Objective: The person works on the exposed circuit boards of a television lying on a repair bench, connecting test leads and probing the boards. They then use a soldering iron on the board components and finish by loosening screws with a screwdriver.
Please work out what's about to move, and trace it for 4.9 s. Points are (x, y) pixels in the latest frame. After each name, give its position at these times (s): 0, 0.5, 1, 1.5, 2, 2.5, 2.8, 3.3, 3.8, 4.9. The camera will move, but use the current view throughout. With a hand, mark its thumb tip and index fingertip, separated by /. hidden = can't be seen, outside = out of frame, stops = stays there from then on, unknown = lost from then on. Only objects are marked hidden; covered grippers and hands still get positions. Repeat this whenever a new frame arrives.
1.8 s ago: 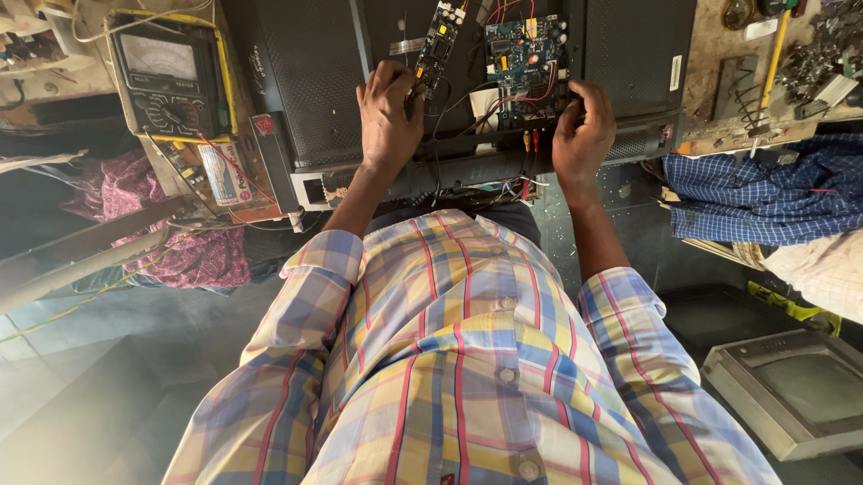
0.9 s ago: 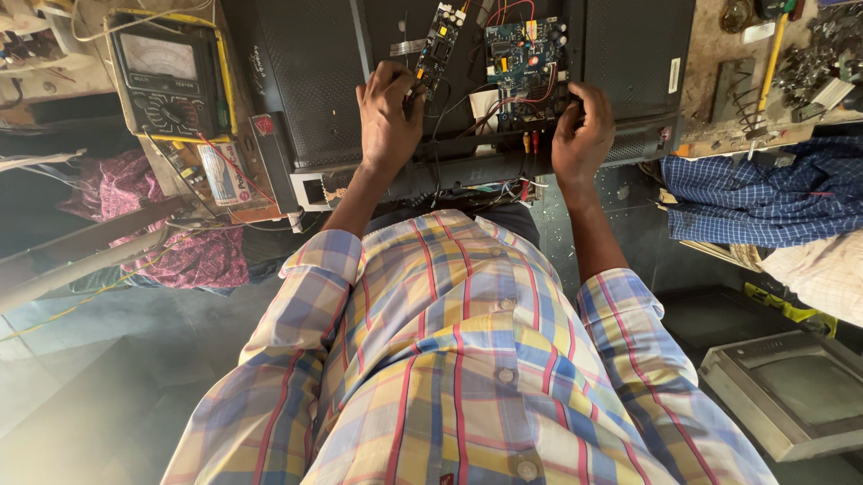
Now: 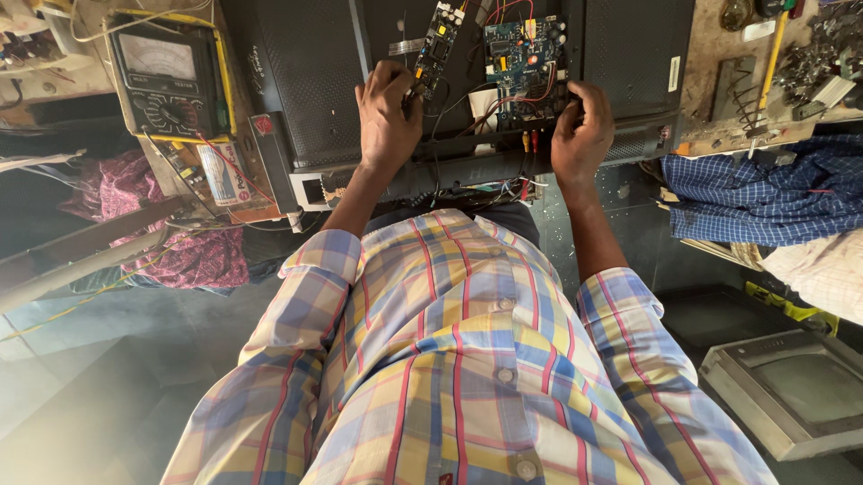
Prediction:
left hand: (414, 99)/(412, 87) (418, 101)/(414, 86) (416, 99)/(413, 86) (417, 100)/(412, 84) (417, 99)/(412, 85) (417, 98)/(412, 82) (417, 99)/(412, 81) (416, 100)/(413, 76) (419, 100)/(407, 79) (403, 69)/(401, 75)

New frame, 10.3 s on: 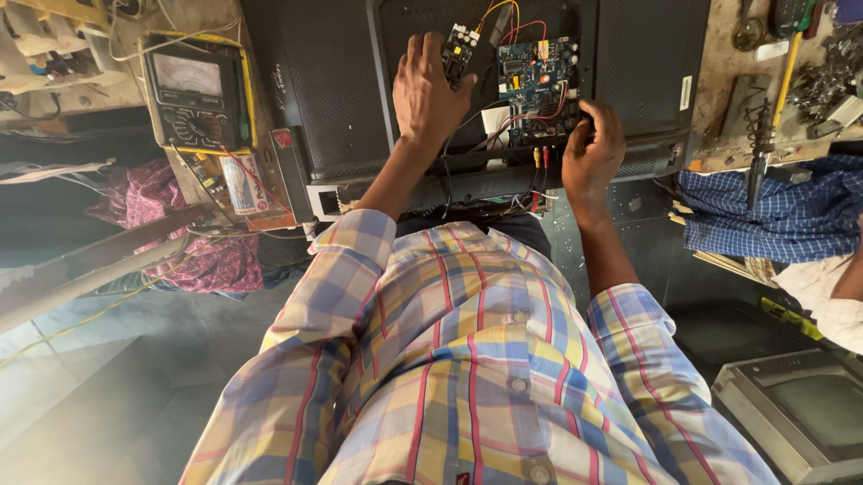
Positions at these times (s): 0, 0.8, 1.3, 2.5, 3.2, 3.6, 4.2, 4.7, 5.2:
soldering iron with black handle: (758, 164) (758, 164) (758, 164) (758, 164) (758, 164) (758, 164) (758, 164) (758, 164) (743, 175)
left hand: (471, 75)/(440, 39) (458, 77)/(437, 47) (453, 83)/(432, 50) (458, 93)/(438, 60) (459, 90)/(436, 58) (460, 90)/(437, 57) (458, 93)/(437, 62) (451, 98)/(435, 66) (451, 95)/(432, 65)
right hand: (589, 121)/(583, 101) (586, 122)/(582, 103) (564, 79)/(555, 63) (473, 47)/(468, 34) (471, 47)/(467, 38) (475, 45)/(465, 41) (553, 38)/(548, 20) (809, 184)/(798, 161) (725, 215)/(734, 183)

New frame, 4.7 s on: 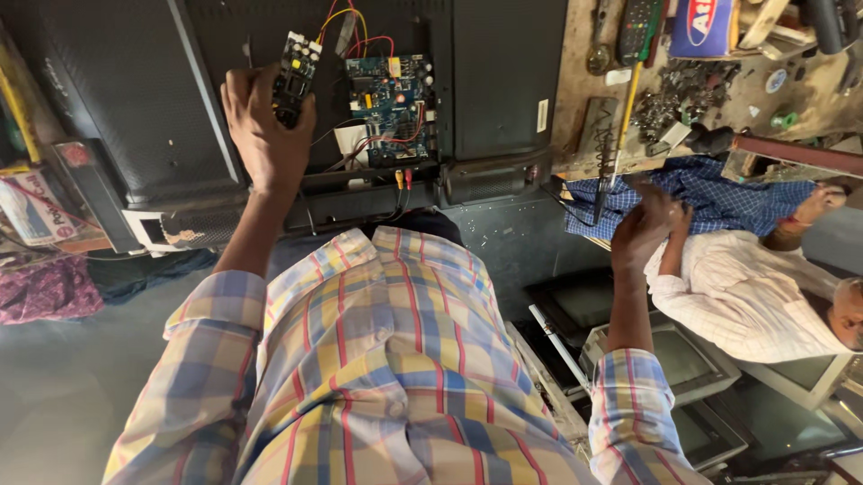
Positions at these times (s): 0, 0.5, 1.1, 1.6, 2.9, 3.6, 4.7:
soldering iron with black handle: (603, 182) (597, 186) (615, 185) (606, 202) (644, 136) (596, 193) (585, 189)
right hand: (640, 202)/(632, 182) (582, 221)/(589, 193) (617, 207)/(628, 194) (627, 233)/(621, 220) (704, 150)/(684, 129) (600, 212)/(609, 202) (589, 203)/(596, 192)

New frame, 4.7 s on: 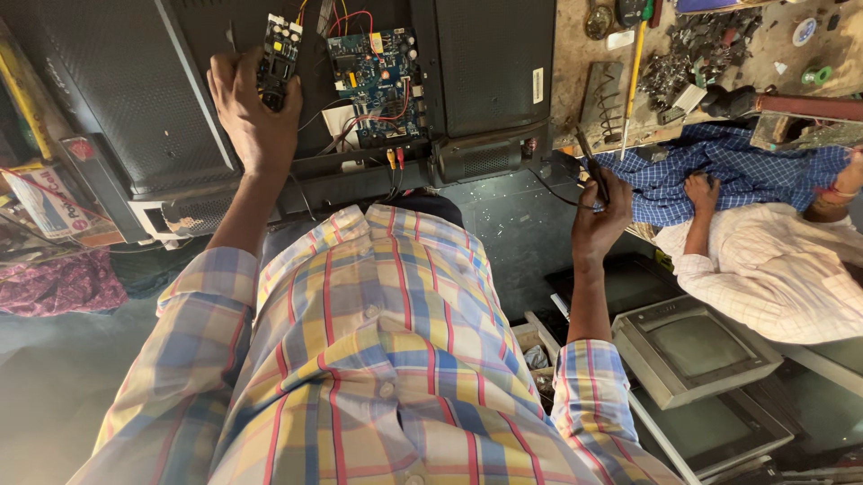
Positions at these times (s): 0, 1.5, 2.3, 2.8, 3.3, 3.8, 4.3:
narrow black circuit board: (278, 58) (293, 56) stops
soldering iron with black handle: (591, 162) outside outside stops
left hand: (292, 85)/(258, 48) (309, 85)/(267, 50) stops
right hand: (596, 176)/(603, 164) outside outside stops

